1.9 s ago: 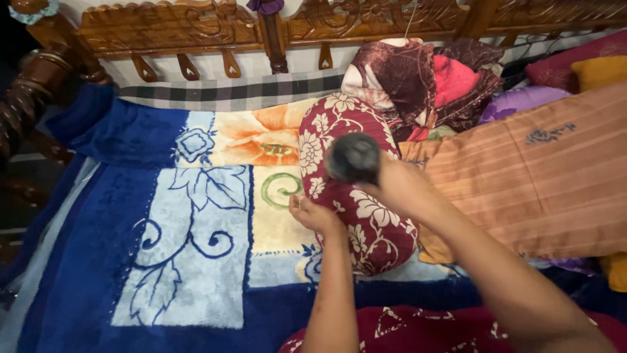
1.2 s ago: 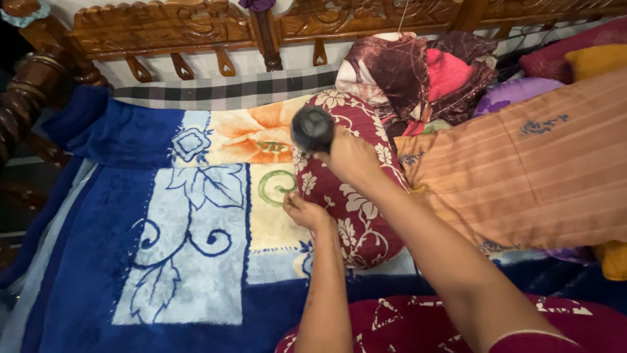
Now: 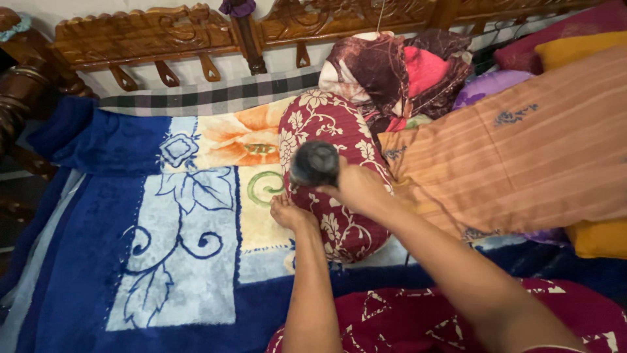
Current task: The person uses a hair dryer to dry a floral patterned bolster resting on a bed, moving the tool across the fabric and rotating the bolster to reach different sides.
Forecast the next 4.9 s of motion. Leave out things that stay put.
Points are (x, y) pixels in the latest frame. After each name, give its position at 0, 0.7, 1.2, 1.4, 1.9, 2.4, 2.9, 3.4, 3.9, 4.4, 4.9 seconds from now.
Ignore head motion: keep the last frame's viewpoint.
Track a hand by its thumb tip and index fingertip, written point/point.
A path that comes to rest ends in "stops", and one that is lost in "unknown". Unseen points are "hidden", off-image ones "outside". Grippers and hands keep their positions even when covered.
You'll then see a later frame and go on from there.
black hair dryer: (316, 165) (333, 175) (476, 180) (464, 183) (440, 154) (455, 160) (488, 172) (438, 153) (442, 148) (436, 188) (349, 115)
maroon floral bolster: (335, 175) (340, 180) (339, 172) (342, 174) (343, 167) (339, 158) (336, 158) (335, 153) (334, 155) (332, 156) (329, 159)
left hand: (273, 200)/(274, 197) (307, 183)/(298, 162) (322, 192)/(318, 191) (330, 192)/(323, 191) (395, 205)/(367, 180) (393, 190)/(366, 165) (353, 199)/(323, 181) (352, 187)/(324, 167) (352, 185)/(324, 167) (340, 189)/(325, 170) (336, 188)/(319, 173)
right hand: (320, 190)/(344, 163) (331, 200)/(351, 184) (480, 211)/(475, 184) (467, 213)/(468, 197) (430, 176)/(439, 180) (449, 185)/(458, 187) (482, 196)/(483, 201) (418, 169)/(420, 177) (427, 167)/(434, 180) (424, 212)/(431, 197) (343, 136)/(366, 134)

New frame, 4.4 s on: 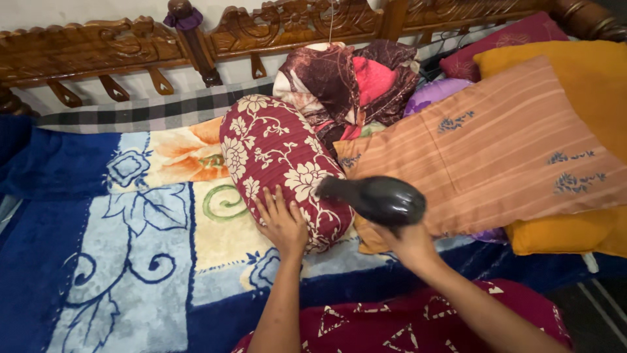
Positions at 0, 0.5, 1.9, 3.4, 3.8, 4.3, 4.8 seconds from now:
black hair dryer: (382, 200) (298, 130) (326, 138) (381, 209) (378, 241) (393, 231) (335, 223)
left hand: (294, 204)/(278, 186) (290, 203)/(272, 188) (281, 200)/(261, 192) (272, 195)/(266, 187) (259, 188)/(255, 186) (250, 191)/(252, 185) (245, 194)/(250, 189)
right hand: (372, 224)/(378, 209) (293, 151)/(318, 147) (321, 167)/(331, 173) (380, 239)/(378, 221) (391, 255)/(384, 236) (400, 246)/(392, 228) (342, 238)/(338, 217)

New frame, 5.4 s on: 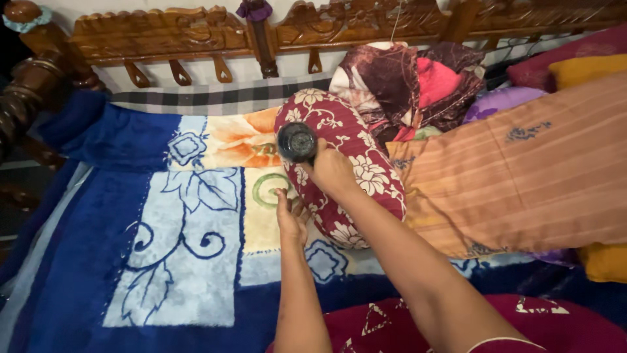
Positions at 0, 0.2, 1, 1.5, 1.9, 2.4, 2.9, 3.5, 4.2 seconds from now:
black hair dryer: (297, 143) (311, 172) (429, 202) (345, 112) (390, 143) (483, 185) (512, 180) (448, 144) (447, 130)
maroon floral bolster: (340, 168) (343, 165) (341, 162) (344, 166) (343, 162) (351, 169) (382, 162) (381, 160) (377, 159)
left hand: (276, 193)/(283, 190) (267, 196)/(282, 194) (354, 195)/(324, 180) (358, 194)/(323, 178) (328, 188)/(300, 190) (342, 187)/(313, 181) (423, 208)/(371, 163) (420, 206)/(356, 173) (414, 205)/(357, 171)
right hand: (301, 162)/(322, 148) (315, 195)/(335, 175) (411, 226)/(418, 219) (337, 132)/(357, 133) (385, 171)/(392, 159) (464, 204)/(465, 208) (487, 198)/(485, 202) (427, 170)/(431, 168) (427, 157)/(435, 155)

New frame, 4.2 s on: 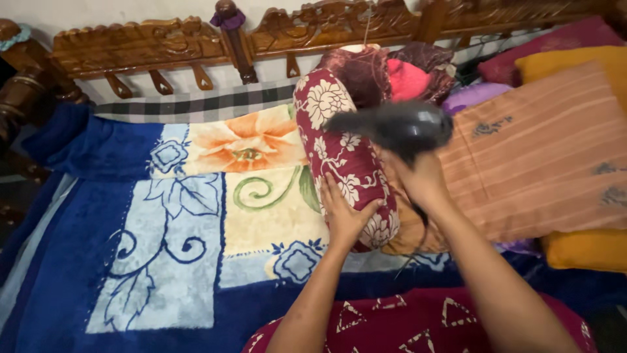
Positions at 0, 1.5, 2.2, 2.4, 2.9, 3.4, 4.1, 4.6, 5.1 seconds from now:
black hair dryer: (404, 128) (444, 155) (422, 139) (384, 81) (393, 95) (500, 208) (464, 166) (447, 178) (354, 78)
left hand: (381, 202)/(326, 173) (367, 201)/(328, 164) (361, 198)/(323, 163) (360, 201)/(323, 167) (361, 202)/(324, 166) (358, 199)/(324, 166) (361, 199)/(323, 165) (376, 209)/(329, 166) (387, 211)/(345, 166)
right hand: (386, 156)/(395, 153) (430, 176)/(435, 187) (403, 166)/(415, 167) (369, 101)/(376, 113) (378, 111)/(383, 126) (485, 230)/(489, 231) (443, 188)/(447, 196) (427, 204)/(439, 186) (346, 108)/(377, 93)

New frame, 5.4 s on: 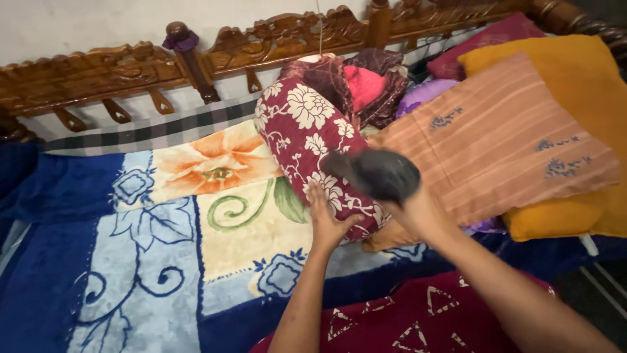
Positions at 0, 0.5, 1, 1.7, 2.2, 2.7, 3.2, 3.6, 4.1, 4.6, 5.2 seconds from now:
black hair dryer: (379, 175) (389, 190) (321, 102) (416, 171) (318, 79) (373, 128) (432, 176) (360, 107) (411, 155) (393, 170) (432, 141)
maroon floral bolster: (319, 159) (318, 155) (317, 158) (320, 156) (317, 156) (320, 154) (321, 151) (320, 152) (323, 159) (306, 163) (323, 182)
left hand: (363, 219)/(319, 181) (364, 212)/(312, 186) (365, 211)/(312, 186) (364, 211)/(313, 185) (365, 209)/(311, 184) (364, 210)/(313, 184) (364, 207)/(313, 182) (358, 207)/(312, 182) (303, 204)/(307, 201) (281, 175)/(276, 166) (355, 193)/(295, 177)
right hand: (384, 200)/(385, 167) (392, 213)/(394, 198) (315, 132)/(335, 129) (406, 195)/(413, 179) (314, 106)/(336, 96) (370, 156)/(378, 133) (419, 197)/(423, 185) (350, 130)/(367, 129) (409, 165)/(399, 179) (390, 186)/(383, 202) (422, 170)/(425, 174)

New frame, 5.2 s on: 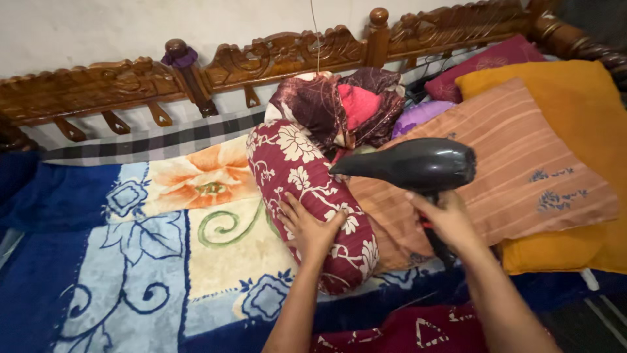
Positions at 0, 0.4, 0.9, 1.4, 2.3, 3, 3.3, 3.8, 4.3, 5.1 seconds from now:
black hair dryer: (421, 167) (364, 151) (292, 115) (413, 203) (292, 110) (418, 198) (374, 202) (288, 225) (312, 161) (267, 205)
maroon floral bolster: (312, 203) (313, 204) (312, 204) (323, 198) (317, 199) (322, 196) (318, 196) (331, 200) (329, 203) (315, 208)
left hand: (346, 215)/(286, 196) (343, 214)/(288, 198) (349, 214)/(293, 197) (344, 218)/(293, 205) (337, 214)/(294, 200) (336, 216)/(296, 201) (354, 219)/(331, 193) (314, 241)/(305, 238) (330, 173)/(288, 153) (294, 226)/(284, 214)
right hand: (410, 196)/(415, 200) (354, 175)/(365, 169) (286, 142)/(311, 138) (405, 234)/(417, 230) (292, 136)/(315, 121) (404, 225)/(414, 217) (370, 227)/(375, 210) (359, 241)/(385, 199) (351, 247)/(378, 203) (328, 283)/(347, 226)

